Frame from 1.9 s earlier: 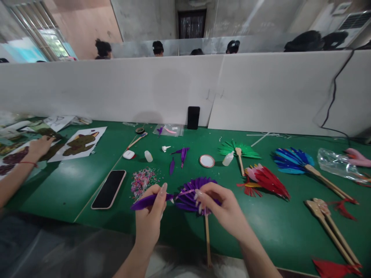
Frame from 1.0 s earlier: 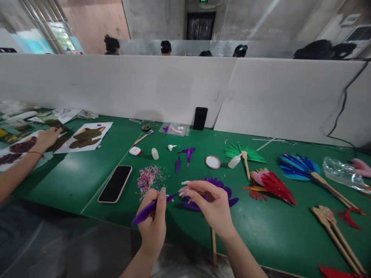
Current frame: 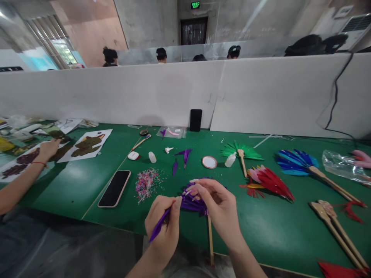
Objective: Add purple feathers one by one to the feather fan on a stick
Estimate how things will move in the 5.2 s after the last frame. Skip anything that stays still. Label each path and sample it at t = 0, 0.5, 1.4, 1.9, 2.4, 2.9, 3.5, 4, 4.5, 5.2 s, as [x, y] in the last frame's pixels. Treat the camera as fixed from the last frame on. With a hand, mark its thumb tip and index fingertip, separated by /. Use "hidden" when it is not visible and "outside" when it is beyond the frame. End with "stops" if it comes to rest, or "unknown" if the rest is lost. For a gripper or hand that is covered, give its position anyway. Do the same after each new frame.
purple feather: [162, 222] [163, 220] [172, 224] [175, 229] [173, 233] [170, 236] [161, 220] [139, 213] [136, 211] [114, 220]
left hand: [175, 200]/[179, 208] [177, 201]/[179, 202] [186, 203]/[189, 202] [188, 206]/[192, 206] [187, 209]/[189, 209] [185, 209]/[186, 209] [173, 198]/[176, 197] [152, 197]/[155, 201] [147, 197]/[148, 198] [131, 202]/[132, 207]
right hand: [197, 184]/[194, 186] [195, 179]/[191, 185] [199, 179]/[195, 185] [200, 180]/[198, 184] [198, 179]/[194, 184] [197, 178]/[193, 184] [193, 178]/[190, 186] [179, 175]/[176, 184] [164, 177]/[166, 185] [163, 175]/[162, 179]

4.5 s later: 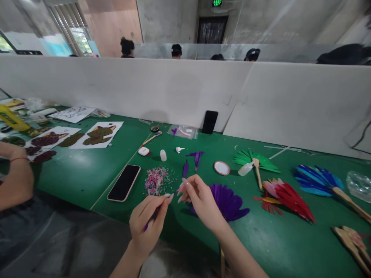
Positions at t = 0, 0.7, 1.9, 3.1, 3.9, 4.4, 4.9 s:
purple feather: [155, 213] [133, 221] [150, 208] [167, 213] [191, 194] [201, 195] [202, 195]
left hand: [167, 200]/[170, 201] [149, 202]/[151, 209] [165, 195]/[165, 202] [182, 212]/[173, 222] [202, 192]/[195, 203] [213, 198]/[205, 201] [214, 198]/[205, 200]
right hand: [185, 180]/[184, 188] [177, 176]/[176, 180] [178, 183]/[178, 191] [170, 186]/[170, 184] [244, 208]/[235, 196] [231, 228]/[228, 206] [223, 231]/[220, 207]

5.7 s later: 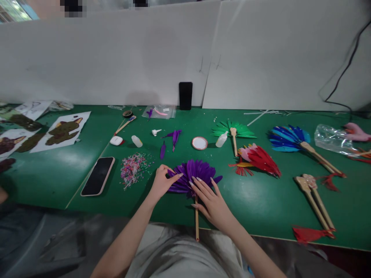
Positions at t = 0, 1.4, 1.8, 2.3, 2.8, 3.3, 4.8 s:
left hand: [182, 174]/[176, 177] [180, 173]/[174, 177] [180, 173]/[173, 176] [184, 174]/[177, 176] [182, 177]/[173, 170] [178, 170]/[174, 172] [165, 161]/[165, 164]
right hand: [195, 203]/[190, 184] [193, 194]/[189, 184] stops

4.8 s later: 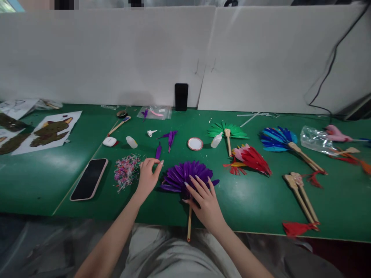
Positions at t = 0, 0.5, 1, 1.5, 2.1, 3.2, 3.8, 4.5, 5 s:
left hand: [161, 162]/[160, 165] [198, 219]/[203, 191] [198, 216]/[202, 190] unknown
right hand: [189, 197]/[184, 185] [218, 173]/[216, 171] [208, 172]/[208, 172] [212, 171]/[209, 173] [207, 170]/[205, 173] [186, 202]/[186, 181] stops

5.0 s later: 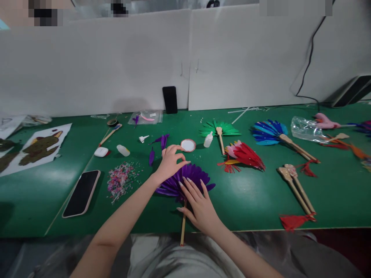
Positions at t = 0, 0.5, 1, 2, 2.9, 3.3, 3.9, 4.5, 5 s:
purple feather: [152, 158] [152, 158] [152, 158] [152, 158] [152, 158] [150, 158] [140, 166] outside [175, 245]
left hand: [189, 162]/[184, 164] [182, 154]/[181, 158] [187, 163]/[183, 164] [181, 158]/[180, 160] [143, 155]/[148, 156] [151, 162]/[147, 156] [141, 172]/[140, 166] outside [171, 246]/[164, 253]
right hand: [180, 207]/[179, 184] [180, 207]/[180, 184] [180, 207]/[179, 185] [180, 207]/[179, 184] [179, 209]/[175, 189] [180, 222]/[188, 218] [188, 212]/[193, 219] outside [196, 270]/outside

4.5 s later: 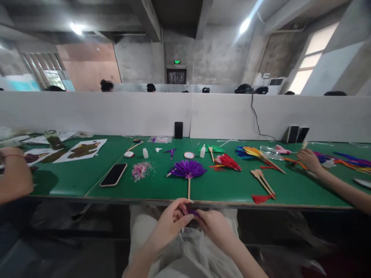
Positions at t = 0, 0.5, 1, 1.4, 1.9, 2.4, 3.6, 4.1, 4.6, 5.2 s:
purple feather: [191, 212] [182, 189] [178, 182] [171, 170] [174, 171] [175, 171] hidden hidden hidden hidden
left hand: [194, 219]/[192, 211] [180, 182]/[175, 192] [177, 174]/[173, 183] [175, 166]/[172, 173] [178, 167]/[176, 175] [178, 167]/[175, 175] [174, 163]/[170, 169] [175, 167]/[170, 171] [170, 158]/[168, 162] [176, 156]/[174, 153]
right hand: [197, 218]/[195, 228] [194, 195]/[195, 208] [189, 183]/[189, 189] [197, 179]/[193, 172] [190, 182]/[189, 168] unknown

